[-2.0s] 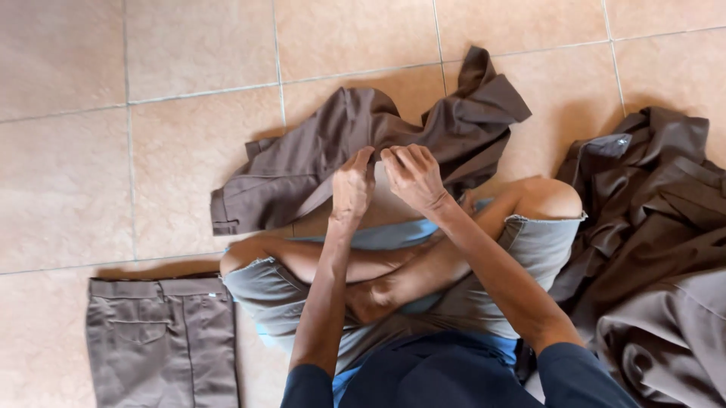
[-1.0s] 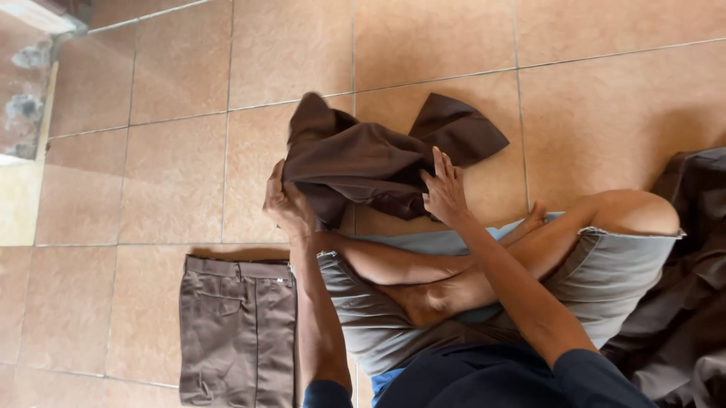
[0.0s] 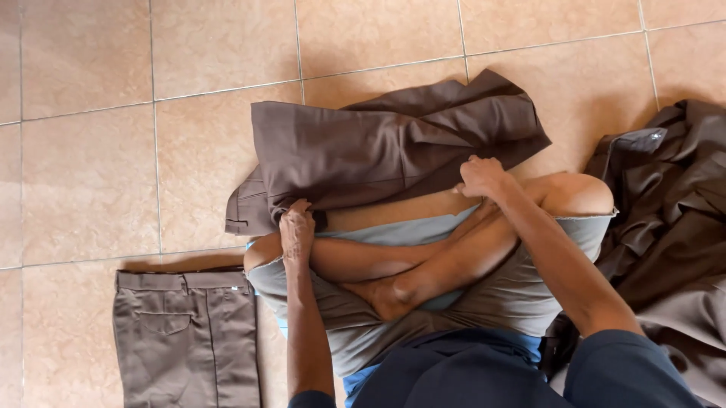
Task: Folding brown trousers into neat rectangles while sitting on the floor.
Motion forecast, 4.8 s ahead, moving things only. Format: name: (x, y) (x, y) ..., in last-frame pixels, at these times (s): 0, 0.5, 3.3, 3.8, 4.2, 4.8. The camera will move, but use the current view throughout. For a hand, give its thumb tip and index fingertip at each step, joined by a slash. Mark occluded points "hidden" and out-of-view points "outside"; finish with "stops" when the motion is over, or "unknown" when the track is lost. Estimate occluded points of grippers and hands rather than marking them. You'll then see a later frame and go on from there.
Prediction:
brown trousers: (377, 153) (365, 153) (331, 153) (327, 167) (339, 159) (336, 156)
left hand: (304, 213)/(312, 205) (290, 207)/(294, 202) (302, 190)/(304, 171) (441, 202)/(441, 179) (368, 208)/(356, 192) (319, 146)/(320, 134)
right hand: (464, 183)/(468, 177) (506, 125)/(516, 124) (436, 173)/(437, 146) (473, 129)/(470, 141) (476, 142)/(496, 131) (472, 134)/(481, 118)

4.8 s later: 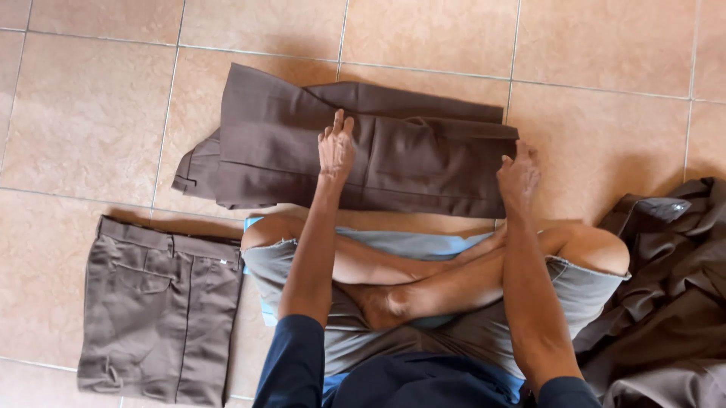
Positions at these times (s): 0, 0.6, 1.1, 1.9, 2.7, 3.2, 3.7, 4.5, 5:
brown trousers: (361, 150) (356, 152) (353, 140) (355, 144) (347, 147) (365, 152) (361, 152) (393, 157) (385, 159)
left hand: (347, 135)/(350, 123) (341, 118)/(342, 114) (341, 88)/(336, 67) (350, 195)/(350, 191) (341, 193)/(335, 192) (352, 190)/(339, 175) (342, 175)/(322, 155) (422, 203)/(410, 174) (423, 201)/(410, 173)
right hand: (505, 159)/(518, 145) (501, 146)/(499, 143) (524, 125)/(534, 106) (501, 164)/(506, 165) (488, 178)/(498, 176) (514, 178)/(525, 175) (514, 176)/(523, 180) (462, 187)/(464, 166) (545, 175)/(562, 167)

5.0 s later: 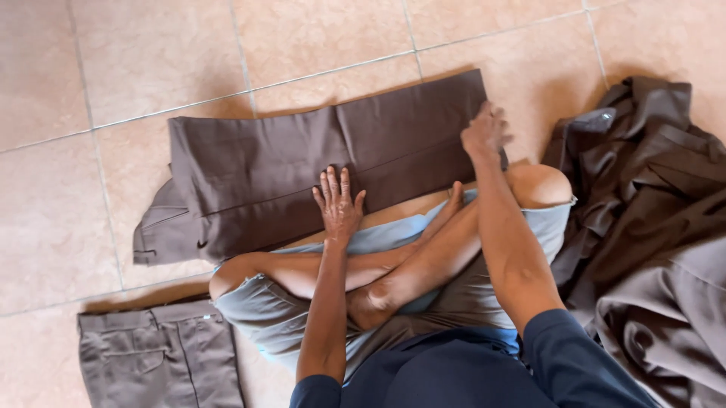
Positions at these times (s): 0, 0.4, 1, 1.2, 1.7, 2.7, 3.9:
brown trousers: (320, 164) (323, 159) (262, 164) (263, 167) (301, 153) (294, 157) (321, 148)
left hand: (366, 191)/(345, 169) (365, 193)/(346, 171) (372, 198)/(360, 183) (369, 204)/(363, 184) (368, 204)/(360, 199) (285, 188)/(277, 190) (359, 162)/(347, 159)
right hand: (470, 128)/(482, 115) (484, 127)/(489, 121) (309, 124)/(313, 118) (369, 138)/(382, 129) (453, 120)/(474, 103) (421, 124)/(428, 123) (435, 119)/(451, 99)

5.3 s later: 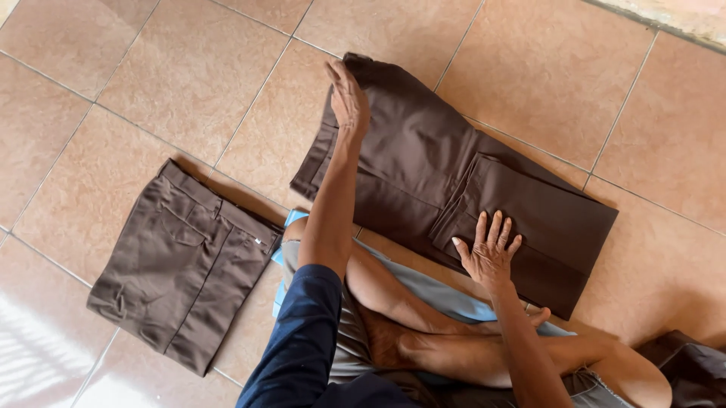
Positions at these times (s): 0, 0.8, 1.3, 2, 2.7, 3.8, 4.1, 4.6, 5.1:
brown trousers: (448, 187) (453, 181) (441, 180) (447, 185) (450, 190) (506, 206) (501, 195) (442, 170) (467, 189)
left hand: (350, 89)/(341, 67) (408, 203)/(405, 181) (408, 207)/(396, 180) (459, 219)/(446, 210) (451, 210)/(443, 205) (499, 243)/(491, 232) (493, 238)/(500, 247) (455, 234)/(472, 235) (448, 231)/(436, 222)
right hand: (456, 242)/(486, 214) (549, 224)/(560, 211) (579, 241)/(590, 248) (600, 245)/(601, 255) (592, 249)/(598, 258) (700, 256)/(704, 262) (647, 191)/(660, 193) (508, 213)/(521, 221) (537, 227)/(571, 227)

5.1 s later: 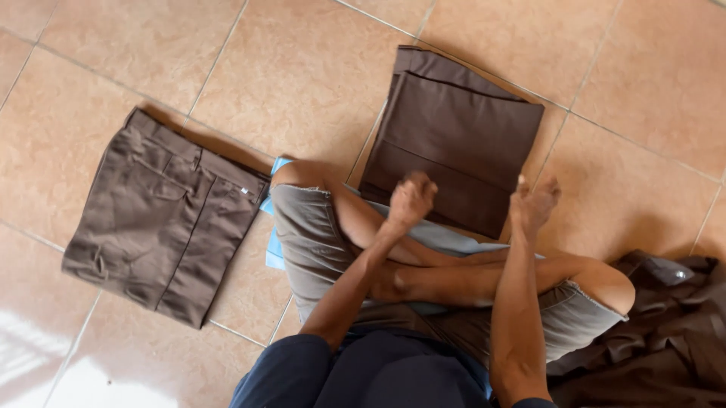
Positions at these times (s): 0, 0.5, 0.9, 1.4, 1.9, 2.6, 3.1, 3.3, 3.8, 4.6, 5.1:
brown trousers: (451, 145) (452, 149) (445, 129) (466, 132) (463, 138) (477, 137) (468, 139) (458, 140) (470, 151) stops
left hand: (434, 189)/(422, 180) (390, 149)/(373, 140) (441, 108)/(452, 94) (469, 208)/(476, 201) (408, 166)/(385, 160) (398, 156)/(387, 150) (395, 164)/(384, 162) (436, 210)/(421, 215) (383, 160)/(375, 152) (373, 156)/(364, 153) (411, 205)/(403, 199)
right hand: (520, 179)/(552, 177) (455, 187)/(485, 169) (538, 98)/(507, 81) (536, 182)/(527, 173) (464, 201)/(468, 209) (513, 198)/(521, 203) (527, 188)/(533, 186) (538, 153)/(548, 139) (517, 194)/(523, 198) (536, 179)/(537, 184) (511, 194)/(521, 201)

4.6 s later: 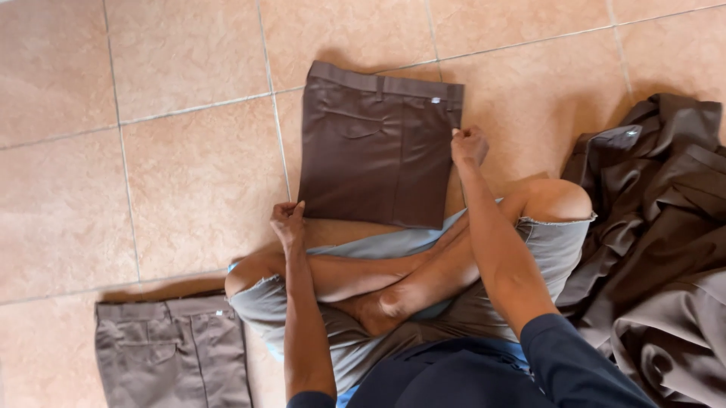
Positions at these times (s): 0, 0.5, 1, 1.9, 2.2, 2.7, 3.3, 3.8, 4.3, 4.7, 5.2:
brown trousers: (380, 147) (377, 149) (332, 152) (355, 152) (342, 152) (357, 149) (362, 164) (356, 164) (357, 164) (325, 164) (182, 220)
left hand: (303, 204)/(294, 206) (360, 225)/(353, 221) (290, 207)/(285, 218) (319, 205)/(291, 188) (308, 174)/(281, 156) (308, 129)/(285, 113) (303, 192)/(293, 195) (302, 189)/(291, 196) (305, 189)/(292, 187) (266, 194)/(253, 192) (119, 295)/(121, 291)
right hand: (455, 130)/(460, 133) (437, 160)/(453, 159) (412, 163)/(420, 167) (425, 178)/(436, 180) (390, 168)/(396, 141) (392, 175)/(396, 149) (415, 149)/(431, 137) (409, 143)/(427, 139) (403, 140)/(411, 132) (371, 123)/(373, 114) (225, 148)/(222, 138)

